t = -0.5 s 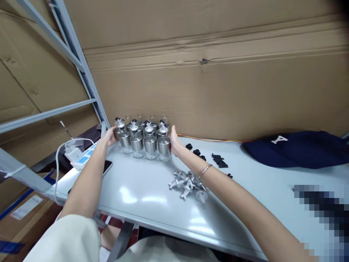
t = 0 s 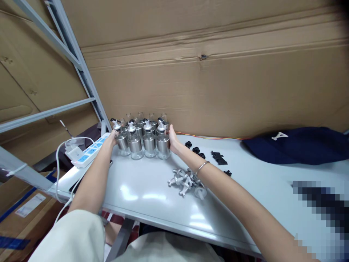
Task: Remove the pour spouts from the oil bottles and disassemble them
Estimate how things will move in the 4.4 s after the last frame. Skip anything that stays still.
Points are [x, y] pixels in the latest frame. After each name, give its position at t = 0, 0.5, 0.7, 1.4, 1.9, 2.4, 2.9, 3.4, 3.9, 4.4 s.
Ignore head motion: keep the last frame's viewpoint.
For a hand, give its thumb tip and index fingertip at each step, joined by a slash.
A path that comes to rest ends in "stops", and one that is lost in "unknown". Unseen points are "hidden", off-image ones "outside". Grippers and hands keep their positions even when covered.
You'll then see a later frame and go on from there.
steel-sleeved glass oil bottle: [163, 144] [162, 144] [162, 144] [162, 144] [163, 143] [173, 139] [235, 170] [224, 180] [211, 187] [212, 189]
silver pour spout body: [161, 127] [161, 127] [161, 127] [161, 127] [161, 126] [180, 119] [256, 143] [239, 155] [219, 165] [220, 169]
black spout lever: [161, 120] [161, 120] [161, 120] [161, 120] [160, 120] [182, 112] [262, 130] [244, 147] [223, 156] [220, 158]
pile of silver spout bodies: [187, 183] [187, 183] [187, 183] [187, 183] [187, 183] [187, 183] [201, 183] [188, 174] [183, 170] [180, 180]
right hand: [171, 125]/[160, 130] [159, 134]/[172, 124] [151, 145]/[170, 123] [154, 145]/[168, 125] [157, 136]/[166, 123] [173, 128]/[177, 124] [250, 153]/[250, 148] [231, 166]/[230, 159] [214, 177]/[211, 169] [231, 181]/[230, 154]

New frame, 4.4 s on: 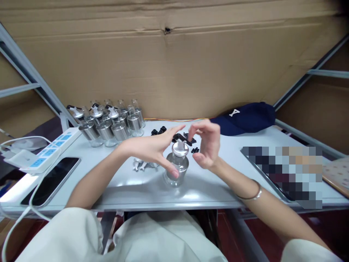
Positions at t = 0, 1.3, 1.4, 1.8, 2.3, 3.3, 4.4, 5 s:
steel-sleeved glass oil bottle: [177, 167] [175, 172] [175, 172] [174, 172] [173, 169] [177, 169] [177, 169] [151, 129]
silver pour spout body: [181, 148] [176, 149] [176, 149] [175, 152] [172, 145] [178, 144] [179, 144] [209, 106]
black spout lever: [181, 138] [176, 141] [177, 142] [175, 146] [173, 138] [177, 138] [176, 129] hidden
black ribbed spout stopper: hidden hidden hidden hidden hidden hidden [179, 150] [203, 109]
left hand: [181, 175]/[191, 137] [171, 184]/[178, 175] [171, 185]/[177, 175] [170, 184]/[180, 177] [175, 175]/[169, 166] [177, 181]/[190, 171] [177, 185]/[188, 175] [156, 111]/[159, 115]
right hand: [189, 157]/[189, 132] [169, 155]/[173, 153] [168, 155]/[172, 153] [167, 154]/[169, 150] [169, 143]/[173, 138] [174, 142]/[176, 147] [163, 131]/[175, 146] [211, 80]/[203, 105]

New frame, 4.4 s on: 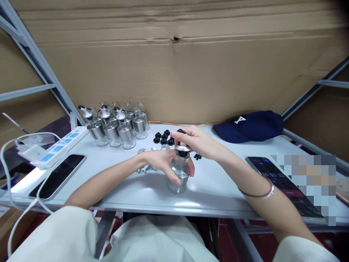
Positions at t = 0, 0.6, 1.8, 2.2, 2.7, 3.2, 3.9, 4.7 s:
steel-sleeved glass oil bottle: [179, 172] [157, 131] [140, 135] stops
silver pour spout body: [183, 147] [214, 112] [194, 123] [186, 132] [181, 150] [183, 159] [175, 164] [177, 170]
black spout lever: [181, 132] hidden [204, 108] [192, 119] hidden hidden hidden [175, 160]
black ribbed spout stopper: [183, 154] [208, 115] [190, 127] [183, 138] [180, 154] [183, 164] hidden hidden
left hand: [179, 188]/[190, 179] [162, 115]/[164, 118] [140, 126]/[143, 118] [170, 155]/[171, 146] [169, 159]/[169, 151] [176, 163]/[175, 148] [184, 170]/[182, 174] [185, 180]/[176, 184]
right hand: [168, 134]/[179, 150] [217, 88]/[209, 110] [197, 100]/[190, 118] [182, 116]/[185, 129] [175, 140]/[183, 148] [174, 147]/[186, 155] [176, 159]/[172, 151] [176, 164]/[174, 161]

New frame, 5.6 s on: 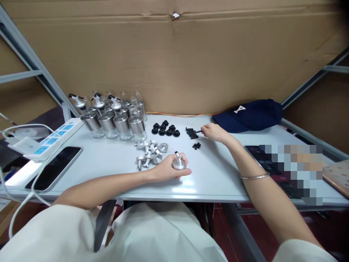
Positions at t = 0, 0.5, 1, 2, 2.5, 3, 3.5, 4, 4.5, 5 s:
small black spout tip cap: [177, 153] [177, 154] [177, 152] hidden hidden hidden hidden hidden [198, 136] [202, 141]
left hand: [193, 173]/[184, 168] [193, 173]/[185, 168] [193, 170]/[183, 162] [195, 171]/[190, 168] [194, 170]/[190, 167] [196, 174]/[191, 171] [196, 171]/[190, 165] [193, 170]/[188, 163] [193, 164]/[187, 160] [191, 165]/[186, 158]
right hand: [201, 130]/[202, 137] [200, 135]/[202, 138] [198, 136]/[198, 136] [179, 151]/[182, 154] [176, 148]/[185, 153] [175, 152]/[189, 164] [176, 145]/[190, 158] [185, 137]/[192, 148] [198, 137]/[200, 134] [206, 142]/[203, 141]

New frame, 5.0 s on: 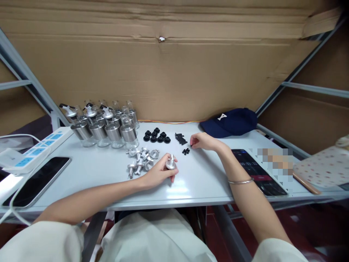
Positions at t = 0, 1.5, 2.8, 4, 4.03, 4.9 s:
silver pour spout body: [171, 163] [170, 138] [168, 145] [170, 141] [170, 141] [180, 129]
black ribbed spout stopper: hidden [165, 137] [164, 144] [166, 141] [166, 142] [155, 125]
left hand: [180, 170]/[175, 164] [165, 137]/[163, 135] [167, 145]/[159, 146] [169, 140]/[164, 148] [169, 140]/[164, 148] [152, 126]/[159, 125]
right hand: [194, 147]/[191, 147] [173, 138]/[177, 147] [169, 148]/[167, 149] [175, 142]/[174, 142] [176, 141]/[174, 142] [185, 127]/[185, 136]

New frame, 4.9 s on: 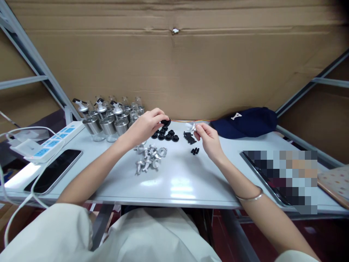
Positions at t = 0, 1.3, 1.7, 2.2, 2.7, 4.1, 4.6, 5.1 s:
silver pour spout body: [191, 127] [188, 129] [185, 133] [169, 159] [168, 159] hidden hidden hidden
black ribbed spout stopper: [165, 122] [166, 130] stops
pile of silver spout bodies: [149, 158] [149, 158] [149, 158] [152, 160] [154, 160] [161, 158] [164, 159] [166, 158]
left hand: [161, 124]/[168, 123] [164, 131]/[168, 129] [169, 130]/[169, 129] [155, 177]/[166, 148] [154, 173]/[166, 145] [142, 179]/[160, 140] [155, 181]/[166, 145] [159, 180]/[169, 147]
right hand: [197, 125]/[196, 135] [194, 127]/[192, 134] [188, 132]/[185, 136] [174, 156]/[170, 157] [173, 157]/[168, 151] [174, 173]/[169, 147] stops

